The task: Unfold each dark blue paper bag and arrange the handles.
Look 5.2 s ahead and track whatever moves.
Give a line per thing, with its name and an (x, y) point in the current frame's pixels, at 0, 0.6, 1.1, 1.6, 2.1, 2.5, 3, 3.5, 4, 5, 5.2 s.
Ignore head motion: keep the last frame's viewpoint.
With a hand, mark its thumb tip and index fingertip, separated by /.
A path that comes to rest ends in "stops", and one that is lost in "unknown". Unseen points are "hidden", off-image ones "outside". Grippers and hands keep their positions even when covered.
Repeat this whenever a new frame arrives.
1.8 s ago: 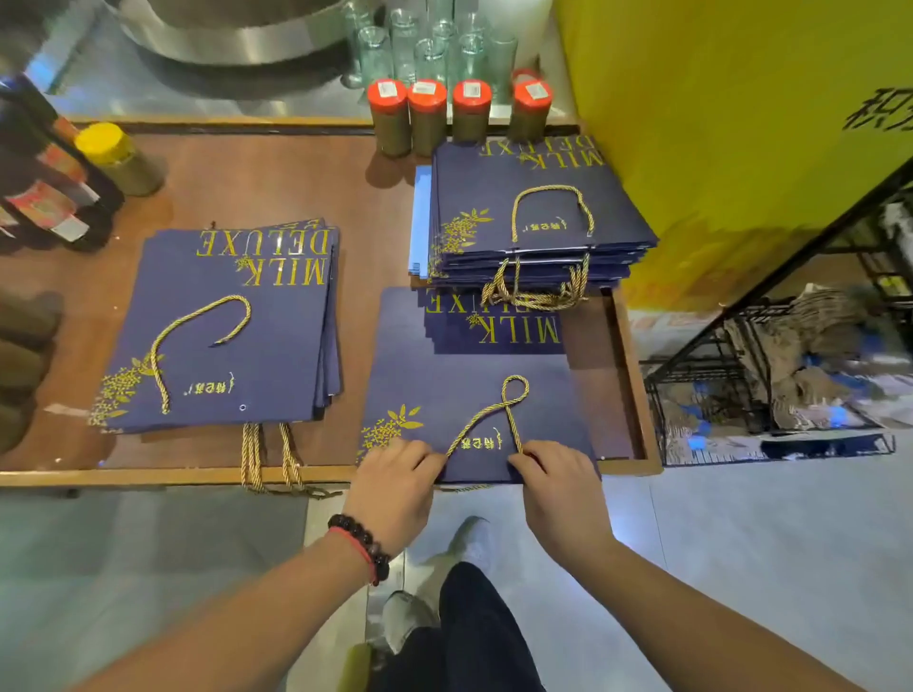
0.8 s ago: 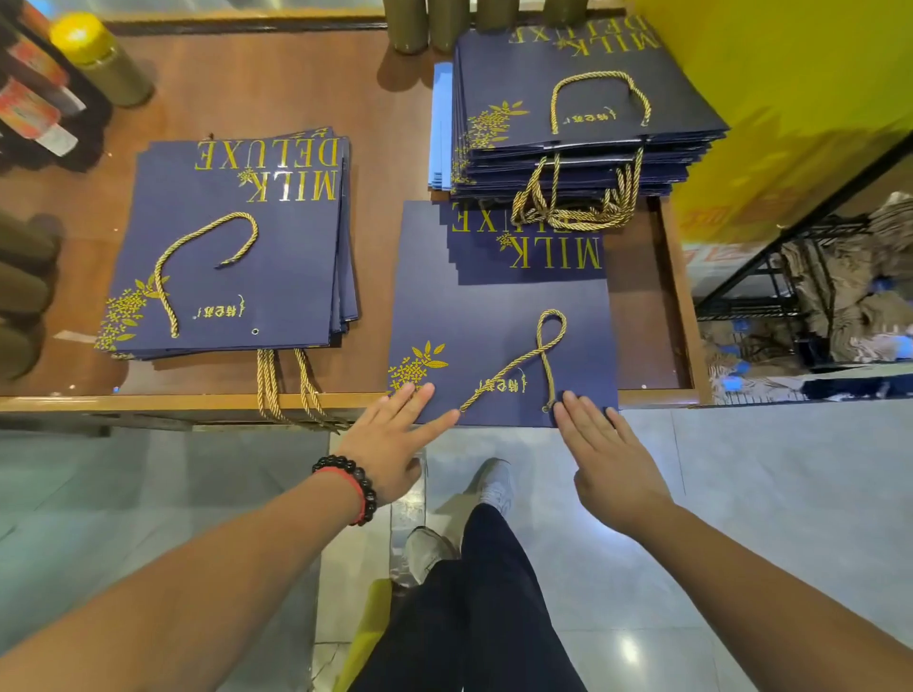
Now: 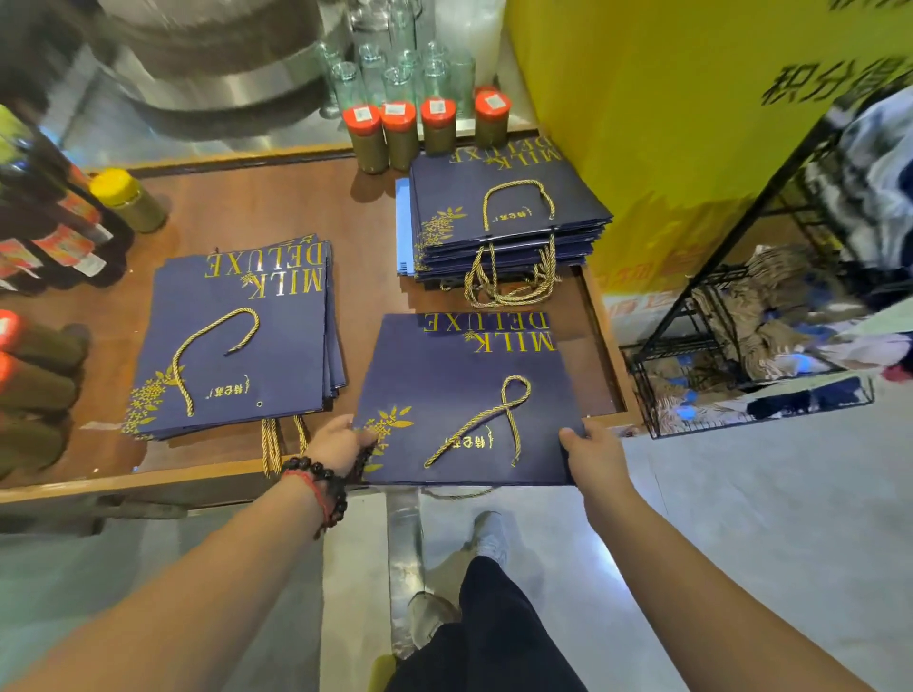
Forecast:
dark blue paper bag with gold rope handles: (466, 395) (481, 304) (500, 217) (498, 182) stops
dark blue paper bag with gold rope handles: (235, 335) (235, 335) (235, 335) (235, 335) (235, 335) (235, 335) (246, 333) (226, 336) (261, 335) (401, 381) (394, 371)
left hand: (377, 435)/(376, 428) (362, 369)/(366, 357) (423, 251)/(418, 259) (445, 202)/(438, 212) (435, 217)/(424, 231) (329, 279)/(322, 279) (166, 425)/(151, 393) (149, 424)/(126, 386) (150, 365)/(168, 359) (300, 315)/(321, 293) (296, 295)/(344, 266)
right hand: (566, 437)/(556, 440) (607, 371)/(595, 362) (598, 242)/(594, 242) (593, 196)/(591, 198) (577, 194)/(583, 185) (416, 256)/(421, 263) (292, 394)/(311, 372) (284, 364)/(292, 353) (340, 343)/(341, 334) (477, 294)/(489, 297) (547, 277)/(566, 284)

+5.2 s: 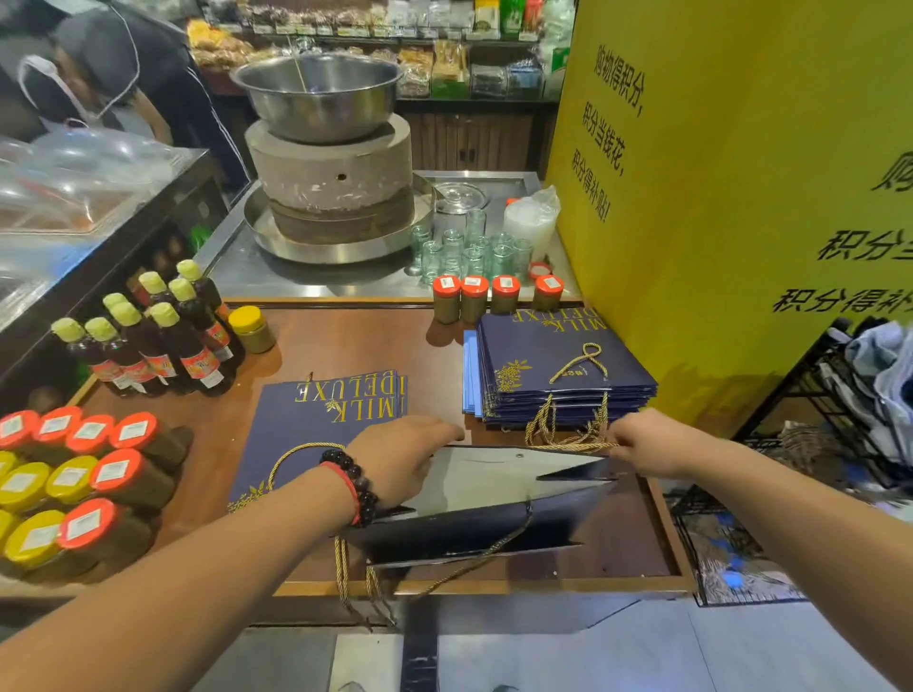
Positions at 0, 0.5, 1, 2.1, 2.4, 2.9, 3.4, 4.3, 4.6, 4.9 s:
dark blue paper bag with gold rope handles: (478, 514) (486, 511) (494, 498) (499, 494) (500, 493) (501, 493) (501, 494) (489, 495) (489, 491) (488, 482)
left hand: (430, 449)/(465, 429) (467, 440)/(472, 434) (510, 439)/(514, 439) (525, 431)/(504, 446) (524, 430)/(506, 443) (526, 430)/(510, 438) (525, 425)/(530, 428) (513, 421)/(515, 430) (507, 408)/(504, 418) (513, 408)/(510, 417)
right hand: (615, 449)/(631, 458) (620, 417)/(623, 427) (539, 436)/(522, 424) (555, 436)/(531, 421) (554, 432)/(531, 420) (533, 428)/(509, 421) (546, 426)/(530, 340) (528, 422)/(546, 451) (535, 427)/(545, 440) (569, 413)/(575, 431)

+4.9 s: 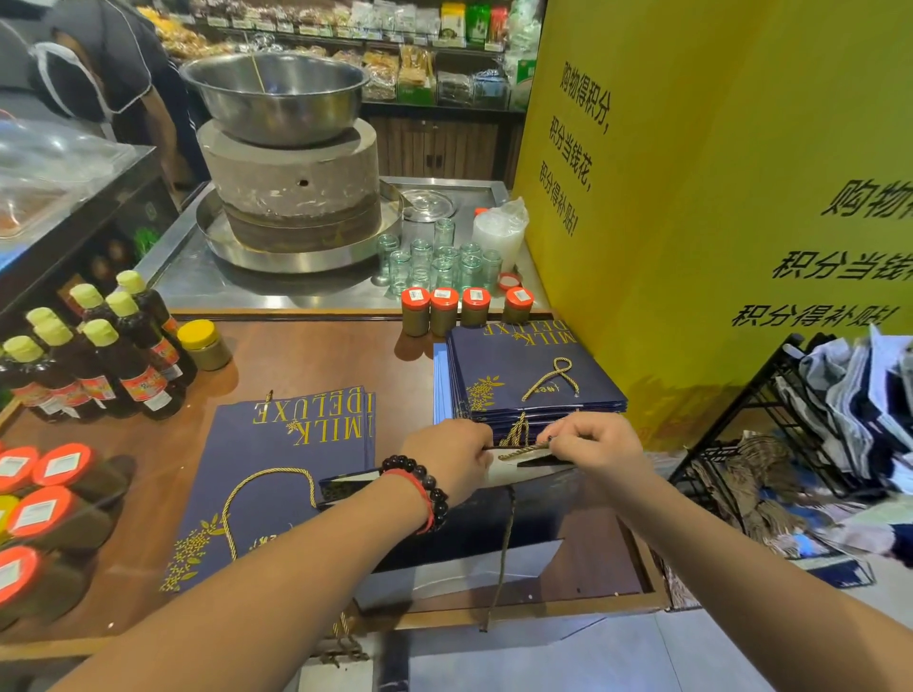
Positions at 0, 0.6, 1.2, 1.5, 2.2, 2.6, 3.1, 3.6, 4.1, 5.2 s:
dark blue paper bag with gold rope handles: (464, 517) (458, 525) (449, 523) (449, 521) (476, 509) (475, 499) (487, 507) (492, 508) (492, 510) (489, 546)
left hand: (489, 437)/(485, 446) (488, 439)/(469, 458) (413, 499)/(393, 498) (403, 497)/(393, 498) (429, 491)/(427, 487) (432, 493)/(436, 489) (429, 491)/(433, 491) (435, 491)/(439, 494) (437, 510)/(439, 504) (441, 524)/(428, 521)
right hand: (548, 444)/(554, 463) (556, 505)/(557, 495) (524, 564)/(520, 582) (579, 600)/(574, 620) (496, 568)/(471, 551) (478, 547)/(456, 531) (455, 506)/(432, 536) (439, 509)/(434, 543) (438, 503)/(427, 533) (437, 510)/(440, 520)

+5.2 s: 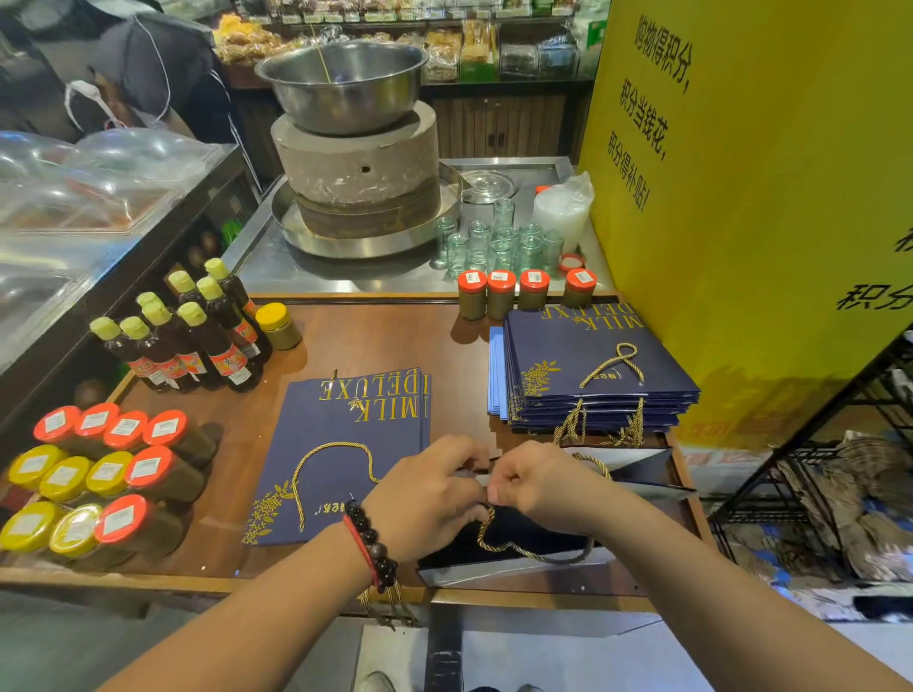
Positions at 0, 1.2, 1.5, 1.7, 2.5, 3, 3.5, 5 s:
dark blue paper bag with gold rope handles: (535, 531) (536, 508) (540, 515) (549, 495) (541, 523) (538, 518) (574, 475) (523, 509)
left hand: (486, 505)/(474, 502) (481, 492)/(481, 482) (485, 493)/(485, 485) (486, 492)/(487, 484) (488, 497)/(490, 488) (478, 483)/(500, 431) (501, 474)/(516, 460) (461, 661)/(479, 611)
right hand: (483, 491)/(486, 501) (451, 572)/(462, 600) (452, 595)/(464, 602) (487, 535)/(509, 537) (630, 390)/(633, 381) (628, 385)/(621, 379) (634, 466)/(619, 457) outside/(581, 609)

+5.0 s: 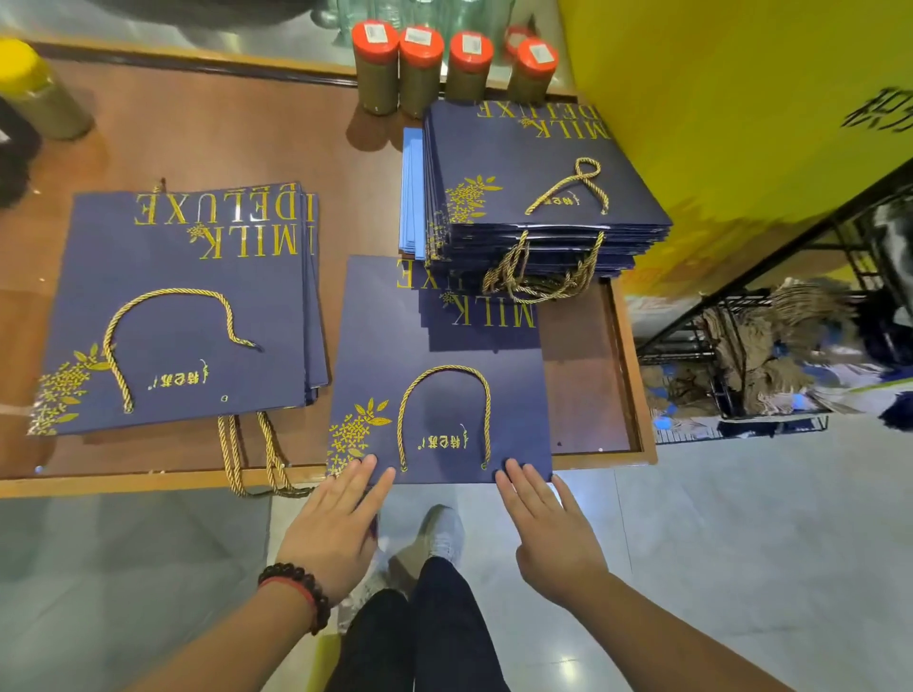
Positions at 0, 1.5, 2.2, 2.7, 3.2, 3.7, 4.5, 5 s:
dark blue paper bag with gold rope handles: (442, 368) (434, 308) (532, 205) (533, 180) (527, 180) (548, 158) stops
dark blue paper bag with gold rope handles: (178, 302) (178, 302) (178, 302) (178, 302) (178, 302) (178, 302) (203, 309) (208, 322)
left hand: (365, 536)/(387, 481) (257, 450)/(236, 468) (446, 256)/(439, 241) (489, 189)/(462, 204) (476, 190)/(436, 183) (403, 243)/(379, 218) (71, 436)/(69, 371) outside/(50, 349)
right hand: (521, 542)/(502, 470) (570, 420)/(578, 413) (653, 246)/(661, 247) (648, 183)/(647, 197) (634, 186)/(639, 185) (518, 227)/(517, 219) (253, 366)/(284, 344) (286, 332)/(279, 331)

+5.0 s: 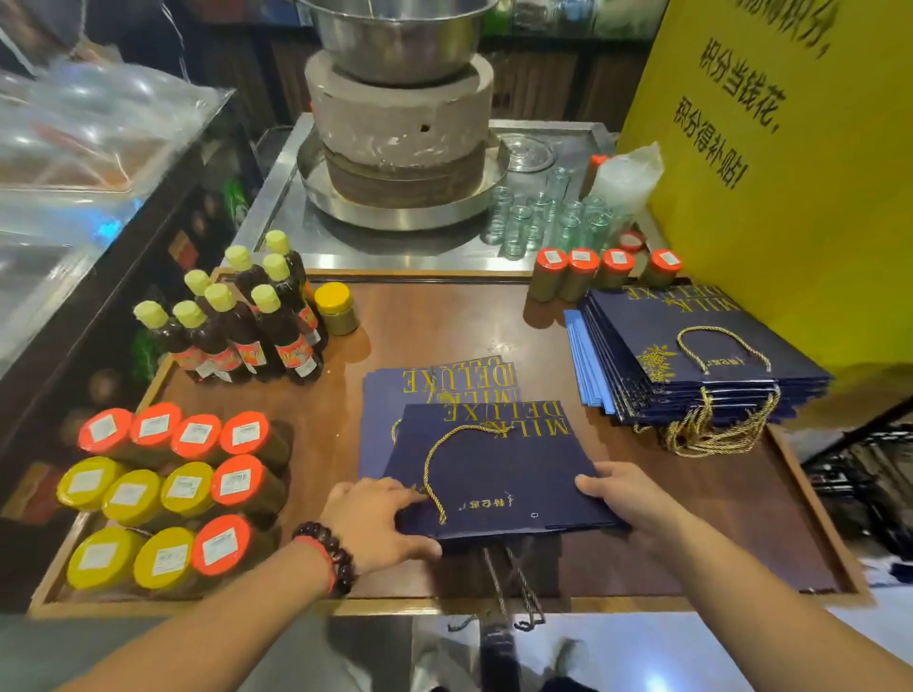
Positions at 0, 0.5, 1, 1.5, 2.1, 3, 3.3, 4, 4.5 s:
dark blue paper bag with gold rope handles: (485, 471) (627, 511) (720, 535) (714, 521) (696, 498) (723, 496) (748, 509) stops
left hand: (445, 546)/(431, 496) (596, 480)/(567, 479) (717, 472)/(676, 466) (722, 454)/(691, 475) (709, 433)/(694, 438) (800, 433)/(754, 434) (861, 458)/(838, 457) (869, 459)/(842, 470) (862, 451)/(847, 459)
right hand: (575, 482)/(564, 481) (725, 518)/(725, 517) (740, 483)/(759, 500) (808, 481)/(811, 482) (901, 424)/outside (877, 443)/(885, 432) (831, 451)/(830, 436) (858, 465)/(846, 444) (874, 451)/(825, 383)

